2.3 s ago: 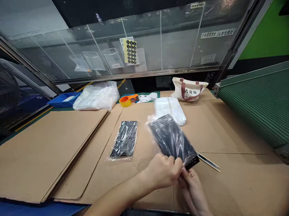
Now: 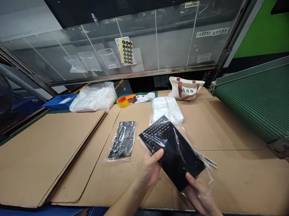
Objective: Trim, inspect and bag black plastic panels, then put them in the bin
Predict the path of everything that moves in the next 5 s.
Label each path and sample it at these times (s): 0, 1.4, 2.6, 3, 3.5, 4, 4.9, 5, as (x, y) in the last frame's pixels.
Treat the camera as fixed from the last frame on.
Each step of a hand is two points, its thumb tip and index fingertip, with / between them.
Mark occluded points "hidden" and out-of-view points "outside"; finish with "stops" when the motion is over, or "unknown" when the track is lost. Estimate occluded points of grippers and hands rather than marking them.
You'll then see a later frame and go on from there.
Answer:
black plastic panel in clear bag: (173, 152) (117, 136) (125, 139) (124, 139) (122, 141) (121, 137) stops
left hand: (164, 148)/(162, 136) (114, 128)/(112, 123) (132, 133)/(124, 126) (132, 132)/(124, 125) (133, 133)/(125, 126) (146, 127)/(137, 118) (166, 139)/(166, 132) unknown
right hand: (187, 172)/(179, 157) (172, 172)/(170, 172) (171, 172)/(168, 173) (170, 171)/(167, 173) (170, 170)/(168, 172) (173, 165)/(170, 167) unknown

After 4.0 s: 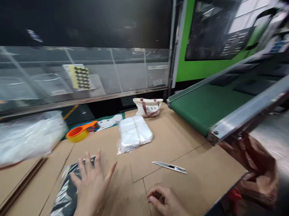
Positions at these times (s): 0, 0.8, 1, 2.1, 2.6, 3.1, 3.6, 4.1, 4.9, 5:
black slotted plastic panel: hidden hidden hidden (255, 59) (159, 130) (141, 153) (143, 163) (144, 160) (148, 157) (148, 156)
left hand: (114, 160)/(102, 151) (141, 165)/(141, 156) unknown

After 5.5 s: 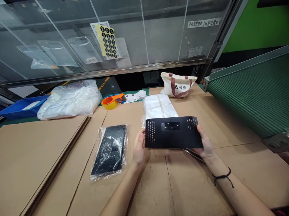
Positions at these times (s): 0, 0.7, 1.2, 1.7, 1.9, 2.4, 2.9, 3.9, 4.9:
black slotted plastic panel: (173, 133) (171, 133) (171, 132) (168, 130) (196, 107) (203, 111) (186, 121) (179, 126) (190, 149)
clear plastic bag: hidden hidden hidden hidden hidden hidden (153, 118) (154, 119) (163, 126)
left hand: (142, 132)/(147, 129) (155, 141)/(143, 123) (155, 142)/(140, 125) (144, 141)/(135, 125) (151, 133)/(150, 122) (157, 115)/(161, 117) (162, 112)/(158, 113) (159, 112)/(157, 113) (162, 128)/(164, 127)
right hand: (194, 124)/(185, 127) (188, 135)/(195, 120) (184, 137)/(200, 119) (188, 132)/(184, 132) (201, 127)/(199, 128) (208, 130)/(205, 131) (197, 137)/(193, 136) (192, 140)/(189, 142) (206, 168)/(202, 164)

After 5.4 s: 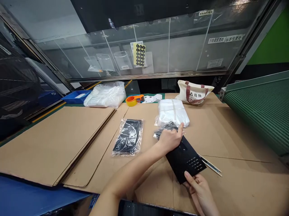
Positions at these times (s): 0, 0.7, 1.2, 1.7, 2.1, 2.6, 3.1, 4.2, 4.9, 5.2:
black slotted plastic panel: (182, 155) (183, 148) (176, 144) (160, 143) (155, 148) (153, 149) (144, 147) stops
clear plastic bag: (166, 131) (173, 128) (171, 138) (160, 145) (155, 151) (153, 150) (144, 148) stops
left hand: (182, 133)/(182, 124) (185, 143)/(186, 132) (189, 162)/(191, 148) (173, 196)/(185, 182) (142, 139)/(147, 133) (133, 138)/(137, 131) (132, 134)/(134, 128) unknown
right hand: (188, 170)/(191, 174) (184, 171)/(184, 172) (182, 171)/(183, 172) (166, 165)/(159, 154) (162, 172)/(154, 168) (161, 169)/(154, 161) (150, 170)/(147, 157) outside outside outside

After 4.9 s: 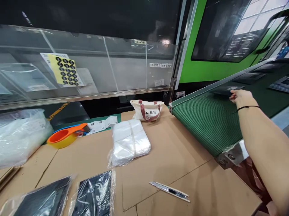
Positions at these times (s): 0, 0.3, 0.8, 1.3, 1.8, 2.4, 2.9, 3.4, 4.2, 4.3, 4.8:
black slotted plastic panel: (227, 90) (208, 78) (127, 200) outside outside outside outside outside outside outside (104, 189)
silver utility knife: (170, 191) (170, 191) (161, 196) (162, 173) (135, 174) (134, 180) (129, 185) (125, 196) outside (117, 211) (149, 204)
right hand: (235, 76)/(228, 77) (218, 89)/(214, 93) outside/(148, 209) (156, 190)/(154, 187) (131, 188)/(125, 177) (137, 192)/(131, 179) (136, 192)/(130, 178) (136, 200)/(132, 181) (134, 213)/(127, 200) (138, 195)/(131, 183) (154, 197)/(152, 195)

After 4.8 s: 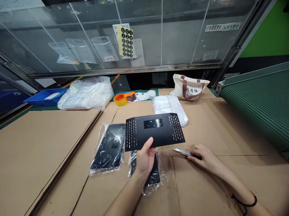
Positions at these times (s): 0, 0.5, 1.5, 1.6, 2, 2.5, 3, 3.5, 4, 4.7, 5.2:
black slotted plastic panel: (154, 131) (171, 138) (184, 137) (185, 137) (185, 135) (180, 138) (174, 139) (179, 132) (181, 131) (182, 133) (199, 114)
silver utility knife: (187, 154) (198, 157) stops
left hand: (151, 137)/(149, 132) (156, 142)/(158, 136) (150, 150)/(150, 130) (148, 150)/(151, 130) (149, 146)/(151, 128) (151, 137)/(150, 128) (151, 136)/(149, 127) (159, 140)/(149, 129) (162, 142)/(150, 129) (162, 142)/(154, 128) (152, 175)/(158, 161)
right hand: (187, 154)/(184, 154) (197, 135)/(190, 137) (215, 133)/(203, 132) (216, 131)/(202, 131) (213, 131)/(200, 131) (206, 136)/(196, 134) (196, 144)/(193, 139) (195, 142)/(212, 126) (195, 140)/(210, 123) (199, 141)/(197, 132) (208, 132)/(205, 131)

